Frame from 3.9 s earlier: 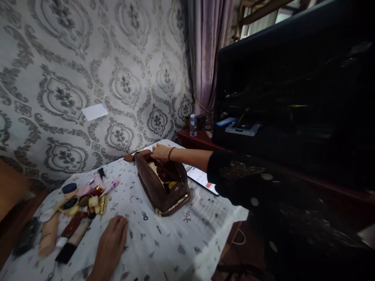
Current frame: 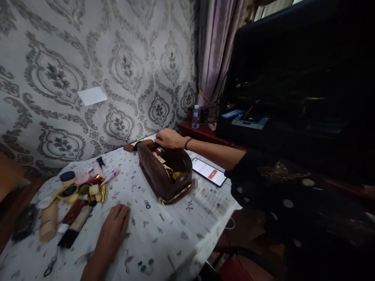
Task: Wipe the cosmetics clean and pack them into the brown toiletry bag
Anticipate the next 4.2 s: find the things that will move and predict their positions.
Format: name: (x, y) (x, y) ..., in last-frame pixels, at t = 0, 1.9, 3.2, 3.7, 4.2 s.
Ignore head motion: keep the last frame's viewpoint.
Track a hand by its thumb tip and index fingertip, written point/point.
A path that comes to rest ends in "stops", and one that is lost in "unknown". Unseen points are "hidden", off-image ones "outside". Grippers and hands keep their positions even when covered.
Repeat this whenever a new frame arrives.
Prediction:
gold square compact with black round center: (69, 192) (69, 192) (68, 191) (82, 197) (97, 204)
left hand: (127, 215)/(131, 211) (124, 213)/(128, 213) (68, 196)/(65, 196) unknown
right hand: (156, 140)/(159, 142) (152, 141)/(149, 141) (114, 228)/(108, 228) (114, 228)/(109, 227) (112, 212)/(115, 193)

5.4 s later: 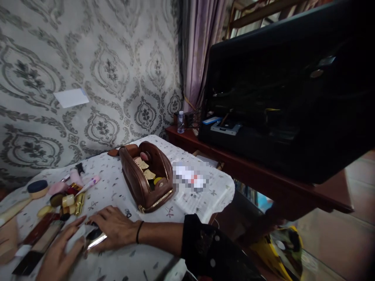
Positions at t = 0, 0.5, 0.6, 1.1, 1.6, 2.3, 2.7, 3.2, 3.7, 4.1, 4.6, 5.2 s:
gold square compact with black round center: (94, 237) (96, 233) (97, 232) (94, 232) (93, 233) (95, 234) (89, 237) (90, 236) (91, 233) (102, 233) (91, 235) (90, 237)
white wipe: (76, 237) (79, 232) (79, 232) (82, 228) (86, 230) (85, 241) (73, 240) (75, 255) (97, 242) (88, 236) (80, 229) (67, 264)

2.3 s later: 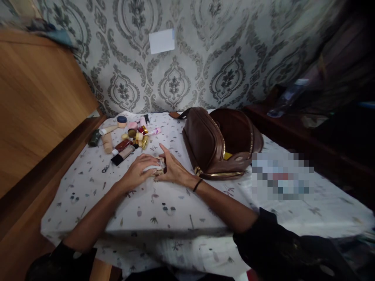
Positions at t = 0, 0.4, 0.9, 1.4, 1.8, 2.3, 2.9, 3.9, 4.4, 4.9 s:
white wipe: (154, 167) (143, 162) (146, 172) (161, 173) (154, 166) (147, 158) (140, 174) (139, 172) (145, 174) (143, 161)
left hand: (156, 167)/(161, 167) (145, 161)/(148, 160) (142, 176)/(147, 172) (160, 180)/(165, 177) (164, 166)/(164, 169) (148, 156)/(152, 154) (141, 175)/(142, 172) (142, 172)/(142, 169) (147, 175)/(147, 173) (141, 163)/(144, 159)
right hand: (154, 181)/(160, 143) (154, 178)/(158, 145) (155, 178)/(156, 148) (159, 182)/(156, 146) (159, 180)/(161, 141) (159, 179)/(159, 144) (156, 178)/(153, 153) (156, 186)/(152, 163) (155, 178)/(158, 158) (154, 179)/(157, 158)

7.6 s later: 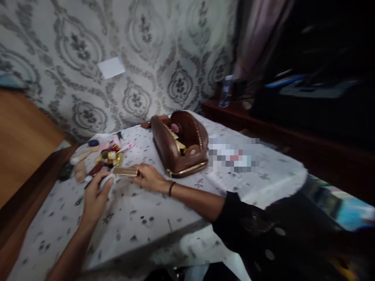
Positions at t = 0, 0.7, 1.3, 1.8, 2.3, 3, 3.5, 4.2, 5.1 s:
gold square compact with black round center: (125, 172) (126, 179) (128, 179) (125, 179) (135, 180) (130, 178) (132, 182) (127, 177) (130, 185)
white wipe: (107, 182) (106, 185) (110, 180) (107, 179) (129, 176) (120, 173) (125, 173) (133, 177) (119, 189)
left hand: (111, 179)/(111, 176) (111, 180)/(112, 177) (114, 177)/(115, 173) (112, 177)/(113, 172) (127, 184)/(133, 176) (119, 179)/(127, 170) (124, 181)/(132, 172) (135, 194)/(142, 188) (116, 192)/(122, 187)
right hand: (131, 181)/(129, 176) (129, 184)/(135, 182) (129, 183)/(135, 180) (132, 183)/(131, 180) (131, 183)/(133, 180) (132, 190)/(129, 182) (131, 181)/(125, 177) (130, 164)/(128, 177) (127, 180)/(131, 176)

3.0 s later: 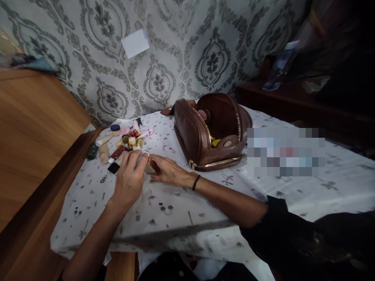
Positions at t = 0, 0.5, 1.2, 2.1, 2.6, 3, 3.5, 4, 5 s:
gold square compact with black round center: (151, 164) (153, 168) (148, 163) (151, 171) (153, 171) (151, 171) (154, 170) (157, 171) (150, 172)
white wipe: (142, 158) (147, 159) (155, 164) (140, 172) (134, 173) (138, 168) hidden hidden (141, 181)
left hand: (142, 163)/(150, 155) (146, 167)/(154, 158) (156, 181)/(163, 175) (137, 175)/(143, 171) (134, 172)/(139, 170) (137, 166)/(144, 167) (151, 160)/(157, 164) (156, 167)/(161, 172) (137, 183)/(146, 181)
right hand: (153, 176)/(150, 168) (152, 167)/(146, 162) (152, 150)/(149, 162) (148, 165)/(152, 162) (158, 183)/(153, 163) (156, 182)/(151, 152) (154, 181)/(153, 147) (156, 180)/(150, 150) (160, 181)/(148, 151)

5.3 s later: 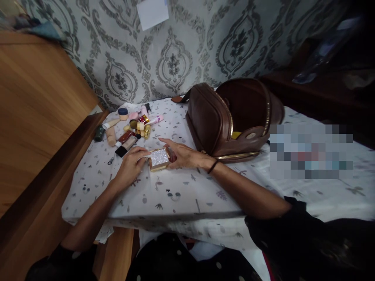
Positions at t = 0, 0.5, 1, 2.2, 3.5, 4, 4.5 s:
gold square compact with black round center: (159, 158) (161, 159) (161, 158) (159, 158) (159, 141) (184, 157) (257, 74)
left hand: (145, 156)/(152, 155) (153, 152)/(162, 155) (156, 154)/(164, 157) (150, 164)/(159, 165) (145, 158)/(141, 140) (178, 156)/(177, 144) (199, 130)/(198, 123)
right hand: (169, 168)/(158, 138) (169, 168)/(158, 137) (168, 168)/(159, 137) (168, 168)/(159, 136) (170, 134)/(159, 153) (204, 159)/(198, 157) (271, 75)/(266, 56)

